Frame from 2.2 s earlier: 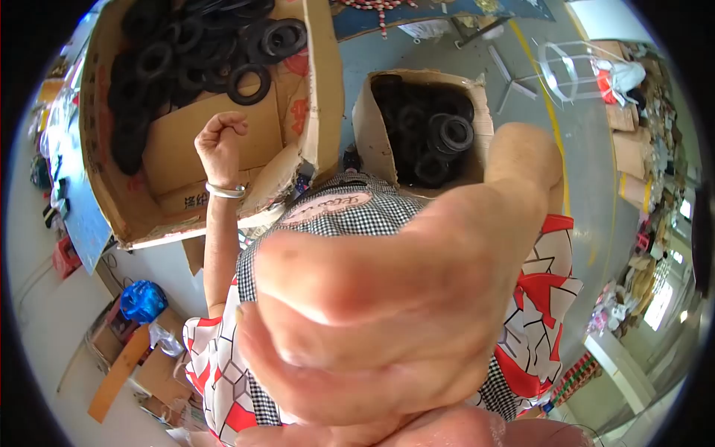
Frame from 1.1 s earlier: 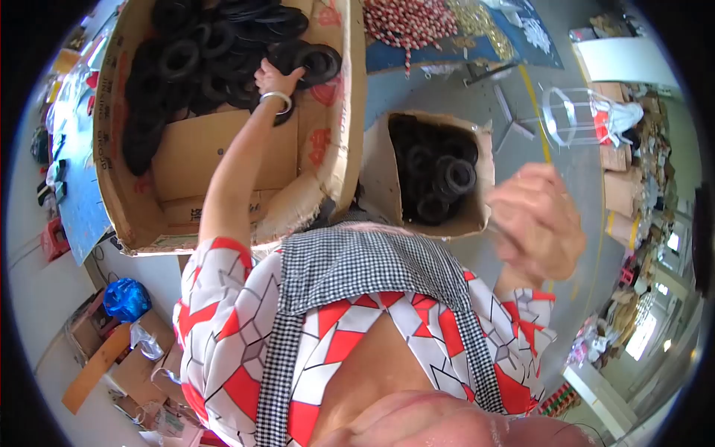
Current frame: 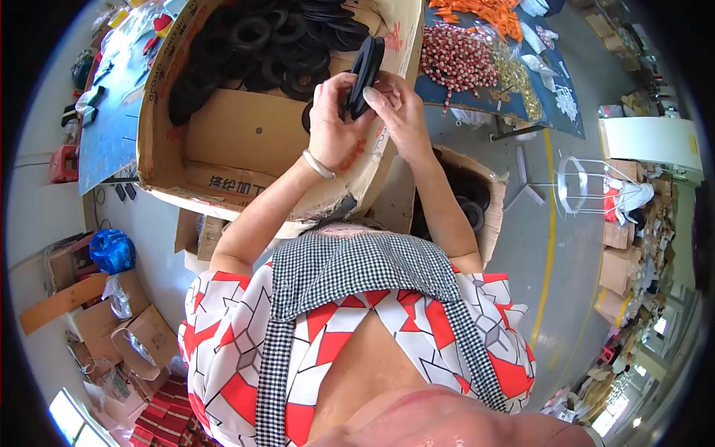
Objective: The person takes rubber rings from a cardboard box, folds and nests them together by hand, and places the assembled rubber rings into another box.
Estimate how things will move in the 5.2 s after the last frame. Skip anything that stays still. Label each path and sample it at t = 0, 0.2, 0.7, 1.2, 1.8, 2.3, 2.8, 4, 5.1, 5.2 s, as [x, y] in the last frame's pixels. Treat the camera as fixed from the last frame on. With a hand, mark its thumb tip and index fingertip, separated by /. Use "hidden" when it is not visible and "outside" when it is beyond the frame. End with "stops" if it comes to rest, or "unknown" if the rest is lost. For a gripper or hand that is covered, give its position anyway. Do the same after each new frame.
stack of black rubber rings: [363, 76] [361, 87] [332, 105] [368, 111] [323, 101] [397, 134] [387, 126] [489, 233] [432, 213] [424, 211]
left hand: [374, 110]/[356, 79] [369, 118]/[346, 81] [298, 94]/[318, 83] [359, 122]/[358, 104] [326, 112]/[321, 94] [369, 157]/[368, 121] [355, 114]/[384, 111] [481, 216]/[471, 221] [266, 99]/[251, 95] [281, 103]/[259, 92]
right hand: [368, 91]/[373, 75] [371, 100]/[375, 85] [489, 116]/[472, 101] [360, 144]/[373, 125] [473, 116]/[470, 107] [389, 142]/[385, 123] [380, 152]/[392, 132] [484, 246]/[484, 233] [426, 226]/[449, 219] [433, 233]/[453, 224]

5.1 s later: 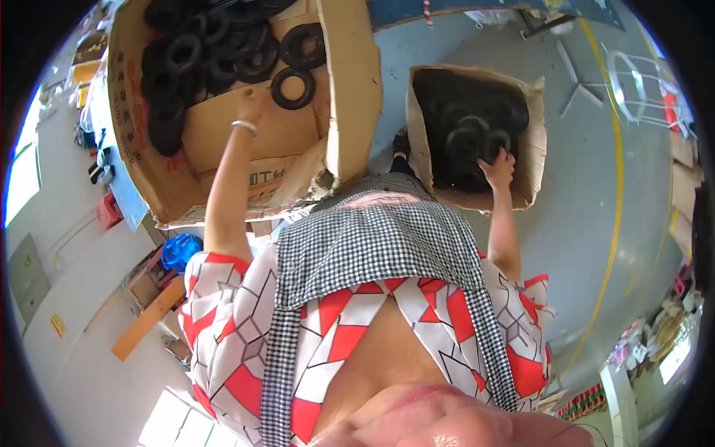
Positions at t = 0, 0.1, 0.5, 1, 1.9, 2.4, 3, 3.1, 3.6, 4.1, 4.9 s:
thin black rubber ring: [293, 88] [297, 88] [317, 63] [457, 91] hidden hidden hidden hidden hidden hidden hidden
stack of black rubber rings: [306, 47] [306, 47] [306, 47] [306, 47] [354, 45] [350, 59] [303, 72] [326, 65] [366, 74] [322, 60] [376, 72]
left hand: [267, 89]/[253, 91] [285, 85]/[260, 84] [312, 68]/[304, 65] [383, 84]/[380, 69] [341, 77]/[321, 50] [360, 97]/[336, 49] [274, 85]/[282, 63] [327, 90]/[309, 57] [363, 103]/[355, 63] [337, 90]/[303, 51] [365, 109]/[341, 59]
right hand: [479, 160]/[501, 148] [488, 167]/[507, 153] [469, 108]/[469, 99] [472, 95]/[461, 90] [340, 92]/[353, 60] [355, 75]/[356, 58] [526, 55]/[523, 40] [451, 55]/[458, 31] [387, 78]/[380, 55] [453, 60]/[462, 32] [386, 83]/[382, 36]

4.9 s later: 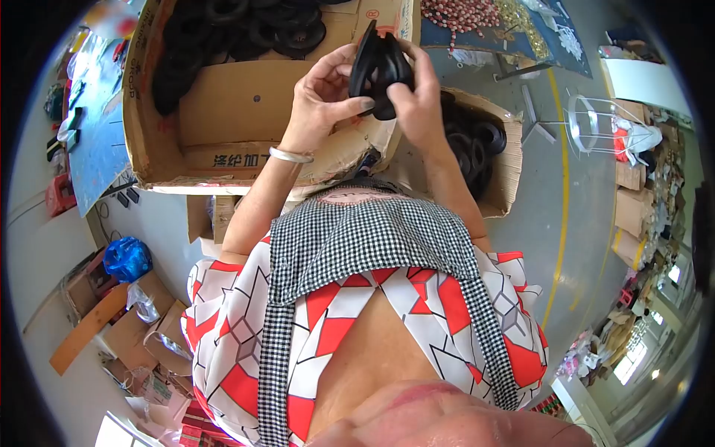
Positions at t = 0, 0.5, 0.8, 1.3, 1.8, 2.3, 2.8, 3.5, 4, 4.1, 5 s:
stack of black rubber rings: [380, 73] [496, 83] [376, 74] [384, 80] [381, 79] [390, 76] [435, 74] [383, 70] [407, 76] [414, 83] [528, 171]
left hand: [371, 101]/[358, 51] [250, 72]/[255, 56] [379, 105]/[355, 50] [370, 109]/[367, 59] [364, 100]/[362, 62] [356, 89]/[348, 53] [272, 55]/[279, 42] [355, 69]/[362, 56] [393, 89]/[392, 59] [400, 104]/[396, 65] [443, 72]/[457, 78]
right hand: [394, 82]/[401, 39] [528, 104]/[522, 80] [399, 79]/[393, 40] [371, 100]/[389, 48] [380, 89]/[390, 43] [378, 82]/[395, 41] [444, 68]/[455, 50] [376, 90]/[391, 52] [415, 86]/[433, 56] [416, 90]/[435, 58] [541, 181]/[547, 177]

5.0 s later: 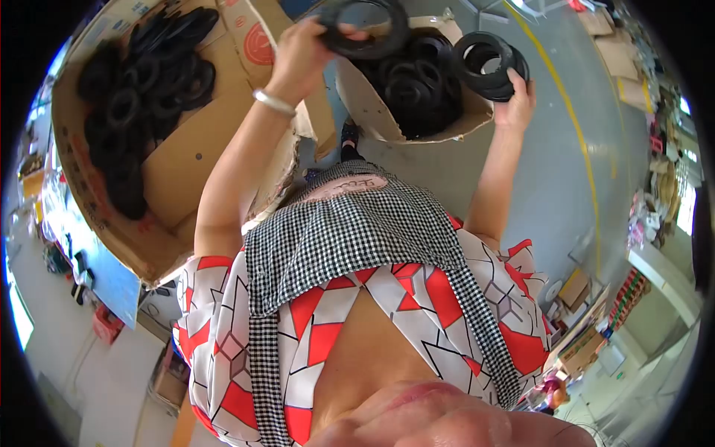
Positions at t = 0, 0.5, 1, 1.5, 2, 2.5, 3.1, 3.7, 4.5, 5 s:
stack of black rubber rings: [490, 66] [453, 86] hidden hidden hidden hidden hidden hidden hidden hidden
bunch of black rubber rings: hidden hidden [177, 82] [176, 116] [236, 103] [259, 80] [245, 82] [269, 95] [274, 88] [250, 90]
left hand: [321, 23]/[342, 19] [214, 47]/[225, 38] [159, 74]/[155, 87] [169, 125]/[161, 127] [228, 97]/[214, 98] [277, 90]/[269, 73] [282, 113]/[254, 76] [286, 107]/[280, 99] [281, 149]/[227, 113] [228, 109]/[229, 95]
right hand: [510, 69]/[516, 61] [471, 104]/[469, 102] [399, 131]/[405, 128] [468, 67]/[402, 68] [384, 34]/[379, 65] [286, 81]/[281, 76] [279, 69]/[271, 74] [282, 76]/[286, 81] [274, 70]/[271, 62] [285, 50]/[273, 57]

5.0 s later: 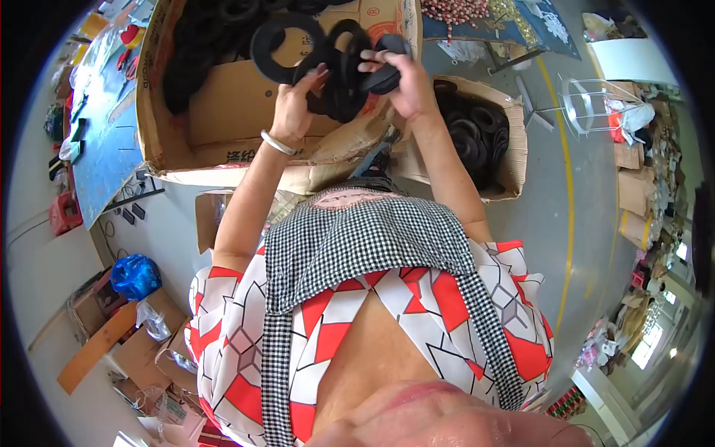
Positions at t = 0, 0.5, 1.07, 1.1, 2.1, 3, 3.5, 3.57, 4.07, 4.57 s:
bunch of black rubber rings: [341, 67] [340, 55] [397, 58] [393, 58] [347, 59] [362, 74] [505, 133] [496, 137] hidden hidden
cluster of black rubber rings: hidden hidden [285, 87] [286, 87] [271, 110] [271, 110] [275, 114] [276, 114] [294, 113] [318, 84]
left hand: [312, 71]/[318, 60] [322, 78]/[319, 61] [270, 76]/[269, 73] [274, 74]/[269, 73] [358, 98]/[346, 77] [345, 65]/[345, 50] [259, 93]/[246, 69] [256, 103]/[245, 76] [288, 101]/[285, 95] [312, 80]/[306, 74]
right hand: [392, 54]/[378, 53] [343, 59]/[363, 48] [415, 49]/[410, 38] [410, 50]/[406, 39] [337, 67]/[345, 58] [353, 83]/[366, 58] [499, 130]/[514, 131] [488, 137]/[505, 136] [416, 94]/[414, 85] [332, 62]/[348, 48]

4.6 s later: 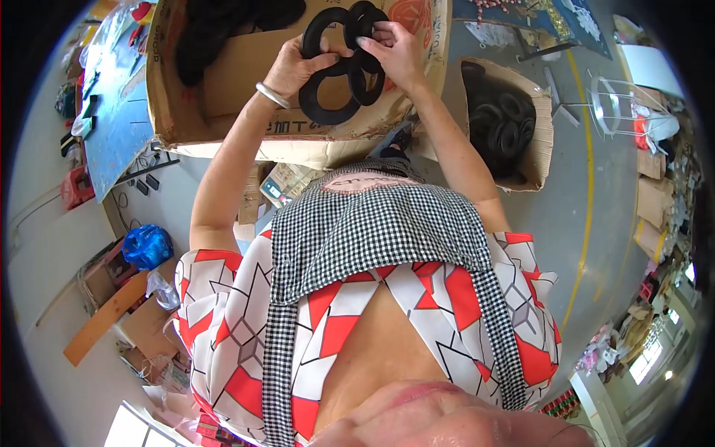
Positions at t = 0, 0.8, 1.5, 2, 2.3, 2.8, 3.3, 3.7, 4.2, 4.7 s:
cluster of black rubber rings: [342, 63] [318, 53] [362, 36] [329, 31] [353, 29] [342, 20] [440, 18] [354, 30] [465, 44] [550, 106]
single black rubber ring: hidden hidden [339, 94] [339, 94] [339, 94] [339, 94] [339, 94] [339, 94] [339, 94] [353, 71]
left hand: [335, 58]/[329, 52] [304, 47]/[317, 24] [364, 45]/[366, 44] [308, 24]/[323, 27] [299, 17]/[335, 23] [306, 31]/[324, 35] [275, 38]/[298, 37] [290, 34]/[316, 36] [250, 42]/[272, 43] [417, 89]/[433, 48]
right hand: [358, 40]/[375, 27] [437, 15]/[435, 8] [376, 7]/outside [468, 7]/outside [340, 68]/[347, 23] [353, 38]/outside [473, 17]/[467, 8] [363, 45]/[372, 2] [483, 40]/[478, 31] [552, 108]/[571, 104]

